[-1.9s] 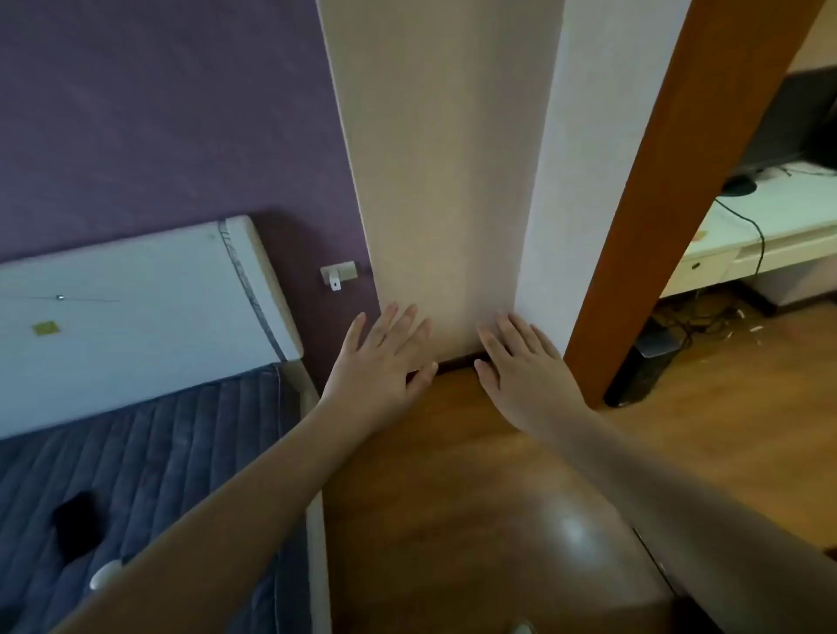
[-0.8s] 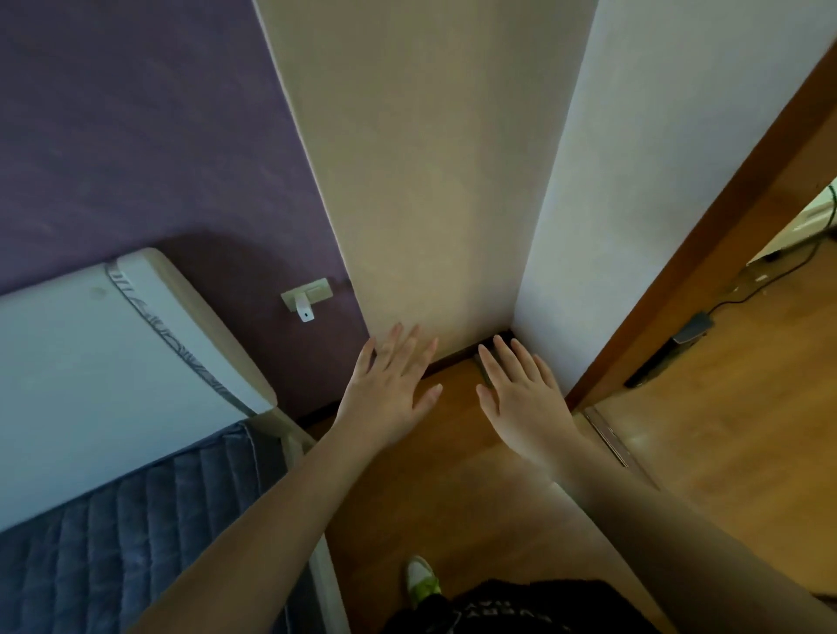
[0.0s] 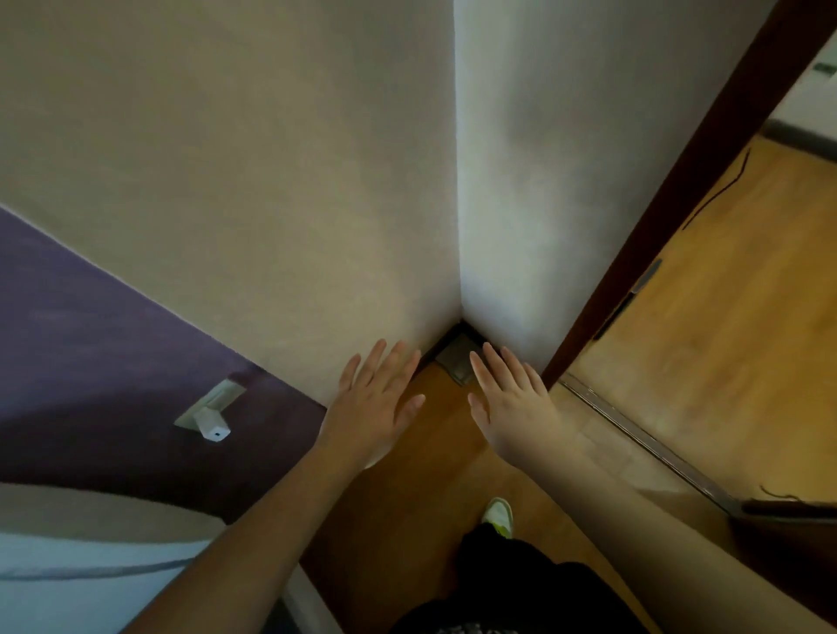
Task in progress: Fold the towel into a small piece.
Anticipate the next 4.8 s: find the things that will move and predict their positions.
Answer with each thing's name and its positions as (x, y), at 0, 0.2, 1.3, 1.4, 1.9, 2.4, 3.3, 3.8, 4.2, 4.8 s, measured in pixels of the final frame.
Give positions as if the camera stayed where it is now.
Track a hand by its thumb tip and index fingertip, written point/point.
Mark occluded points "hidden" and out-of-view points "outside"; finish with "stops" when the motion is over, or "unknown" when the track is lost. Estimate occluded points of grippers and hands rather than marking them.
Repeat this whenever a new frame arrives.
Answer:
grey towel: (459, 357) (459, 357) (459, 357) (459, 357) (459, 357) (459, 357) (455, 406) (452, 413) (449, 424) (449, 430)
left hand: (420, 393)/(413, 348) (417, 369)/(413, 332) (422, 384)/(424, 365) (425, 386)/(427, 368) (432, 393)/(437, 376) (431, 394)/(438, 378) (437, 423)/(446, 410) (435, 426)/(445, 420) (436, 432)/(438, 429) (435, 418)/(432, 421)
right hand: (469, 390)/(475, 347) (461, 368)/(469, 333) (443, 394)/(450, 375) (443, 397)/(449, 379) (446, 395)/(451, 380) (450, 395)/(453, 381) (467, 445)/(465, 427) (473, 456)/(465, 437) (467, 449)/(464, 435) (463, 433)/(468, 432)

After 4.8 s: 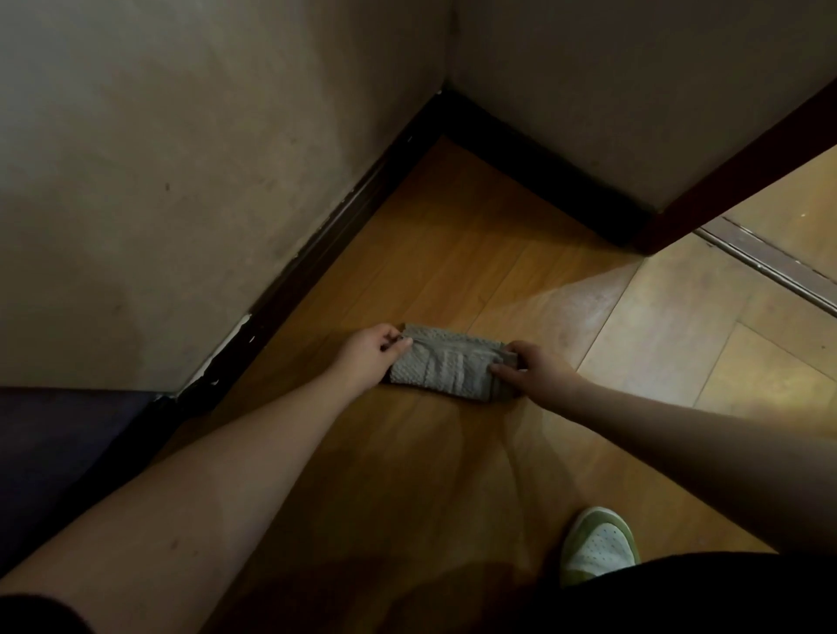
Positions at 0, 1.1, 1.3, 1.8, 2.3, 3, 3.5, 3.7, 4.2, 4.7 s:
grey towel: (452, 362) (455, 358) (460, 356) (478, 348) (473, 331) (478, 327) (474, 344) (478, 337) (486, 331) (488, 322)
left hand: (411, 338)/(402, 345) (408, 342)/(397, 339) (415, 335)/(410, 324) (457, 316)/(447, 289) (459, 331)/(450, 318) (452, 323)/(456, 297) (441, 341)/(457, 342) (437, 342)/(460, 344) (449, 328)/(472, 331) (473, 328)/(488, 303)
right hand: (489, 364)/(496, 359) (491, 350)/(501, 339) (495, 359)/(502, 334) (481, 347)/(480, 330) (482, 335)/(474, 312) (490, 326)/(474, 310) (498, 337)/(498, 350) (501, 329)/(496, 320) (501, 322)/(487, 307) (521, 300)/(494, 300)

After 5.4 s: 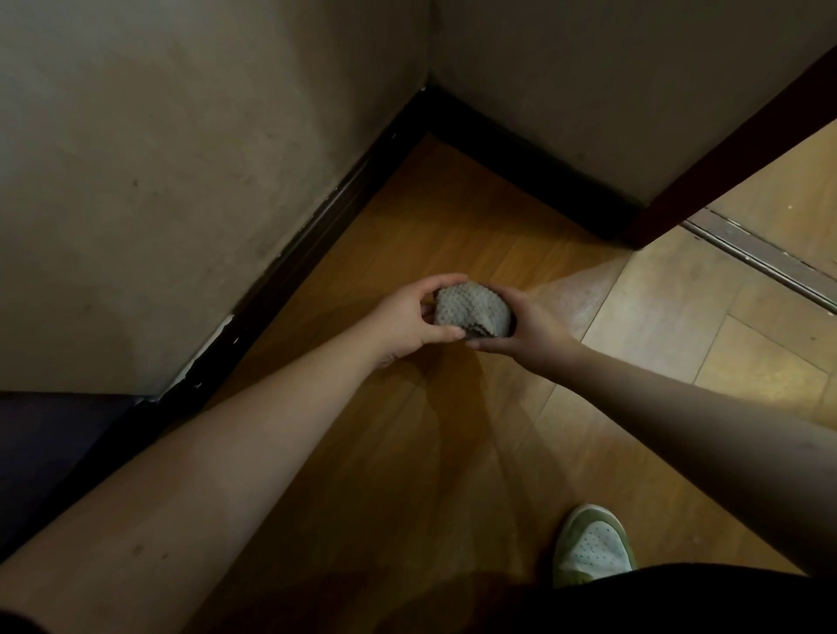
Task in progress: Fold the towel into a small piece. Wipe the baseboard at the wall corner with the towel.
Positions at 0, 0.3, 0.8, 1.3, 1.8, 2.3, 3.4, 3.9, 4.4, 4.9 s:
grey towel: (472, 310) (470, 313) (462, 316) (457, 316) (398, 311) (297, 367) (181, 528) (87, 569) (69, 560) (174, 438)
left hand: (460, 335)/(464, 276) (449, 337)/(454, 284) (437, 337)/(439, 297) (455, 343)/(447, 302) (400, 326)/(382, 295) (307, 387)/(275, 365) (197, 536)/(153, 548) (119, 566)/(75, 595) (98, 552)/(58, 577) (199, 437)/(158, 444)
right hand: (463, 346)/(481, 286) (470, 336)/(478, 297) (461, 334)/(467, 303) (463, 341)/(466, 306) (416, 345)/(408, 283) (334, 379)/(321, 341) (300, 427)/(272, 393) (299, 428)/(271, 394) (300, 425)/(275, 395) (301, 421)/(275, 394)

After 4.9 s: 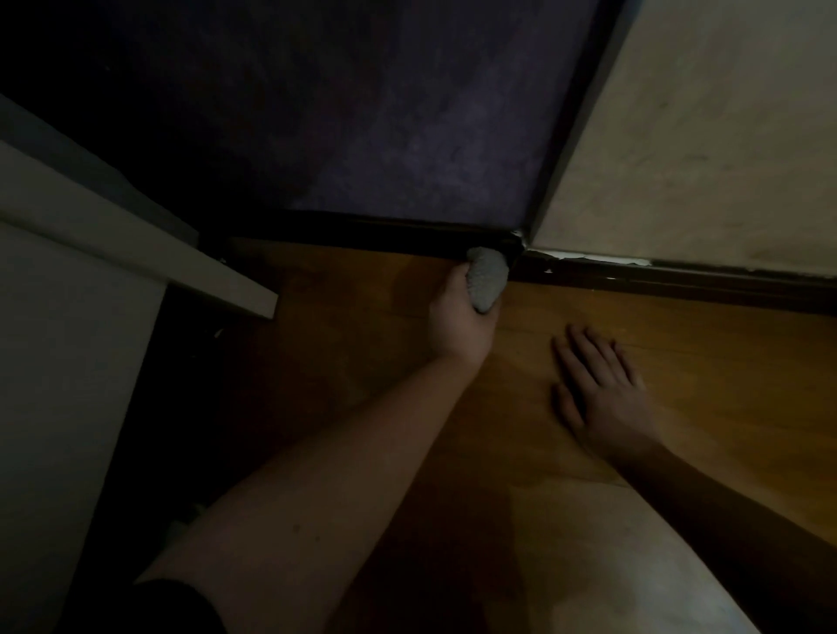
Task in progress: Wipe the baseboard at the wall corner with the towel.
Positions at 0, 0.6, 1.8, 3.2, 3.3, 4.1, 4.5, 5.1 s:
grey towel: (485, 277) (305, 243) (301, 240) (595, 321) (622, 329) outside outside outside
left hand: (497, 299)/(472, 267) (331, 253)/(287, 242) (328, 256)/(286, 238) (606, 351)/(584, 291) (625, 363)/(610, 301) (786, 466)/(779, 453) outside (836, 522)/outside
right hand: (557, 382)/(560, 338) (556, 382)/(561, 339) (557, 383)/(562, 339) (668, 351)/(640, 328) (696, 360)/(664, 333) (813, 527)/outside outside outside

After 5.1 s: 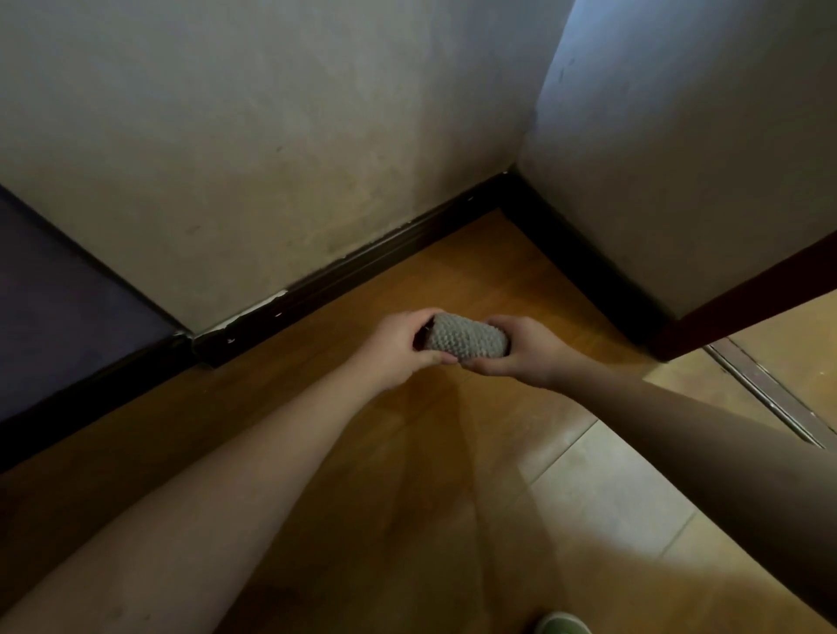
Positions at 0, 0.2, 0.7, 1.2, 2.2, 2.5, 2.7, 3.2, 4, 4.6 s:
grey towel: (467, 337) (476, 298) (518, 235) (505, 208) (503, 220) (503, 197) (482, 209) (458, 253) (507, 178) (424, 230)
left hand: (451, 354)/(445, 308) (449, 321)/(435, 265) (417, 367)/(400, 316) (420, 379)/(401, 318) (420, 378)/(401, 317) (422, 378)/(401, 317) (420, 377)/(402, 315) (415, 378)/(388, 316) (406, 382)/(362, 316) (408, 382)/(365, 315)
right hand: (460, 363)/(471, 339) (474, 320)/(483, 292) (510, 241)/(525, 228) (504, 219)/(511, 210) (498, 234)/(514, 212) (497, 207)/(512, 189) (475, 218)/(486, 203) (452, 267)/(467, 243) (501, 193)/(511, 172) (420, 249)/(428, 223)

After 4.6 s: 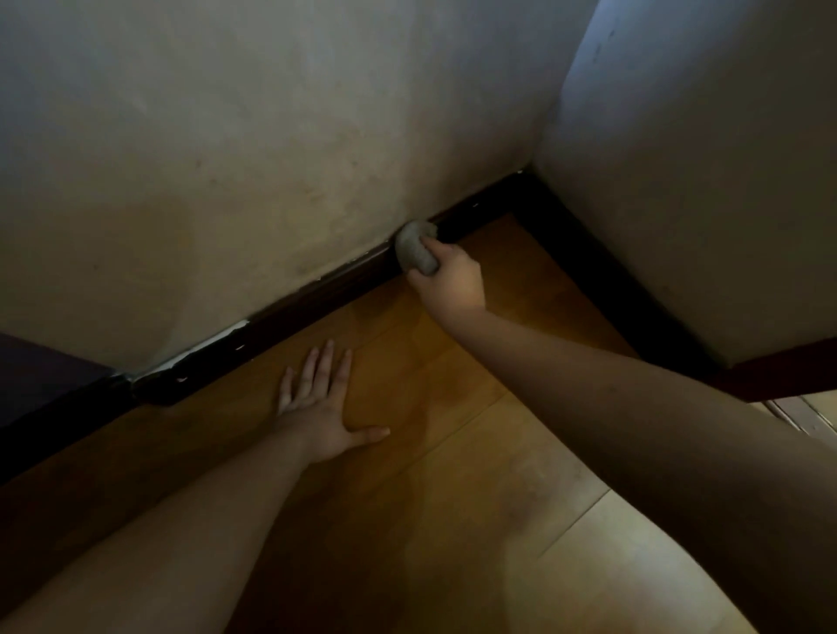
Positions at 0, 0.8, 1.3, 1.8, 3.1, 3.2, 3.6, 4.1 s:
grey towel: (417, 246) (439, 264) (436, 280) (375, 293) (252, 360) (223, 376) (166, 413) (337, 330)
left hand: (392, 432)/(346, 346) (318, 452)/(302, 378) (301, 463)/(285, 407) (297, 459)/(284, 410) (162, 525)/(140, 474) (160, 524)/(128, 480) (152, 525)/(126, 477) (196, 500)/(189, 443)
right hand: (411, 270)/(422, 237) (426, 278)/(454, 252) (422, 295)/(449, 271) (361, 314)/(384, 283) (233, 375)/(266, 346) (206, 395)/(241, 363) (150, 443)/(178, 396) (331, 358)/(347, 323)

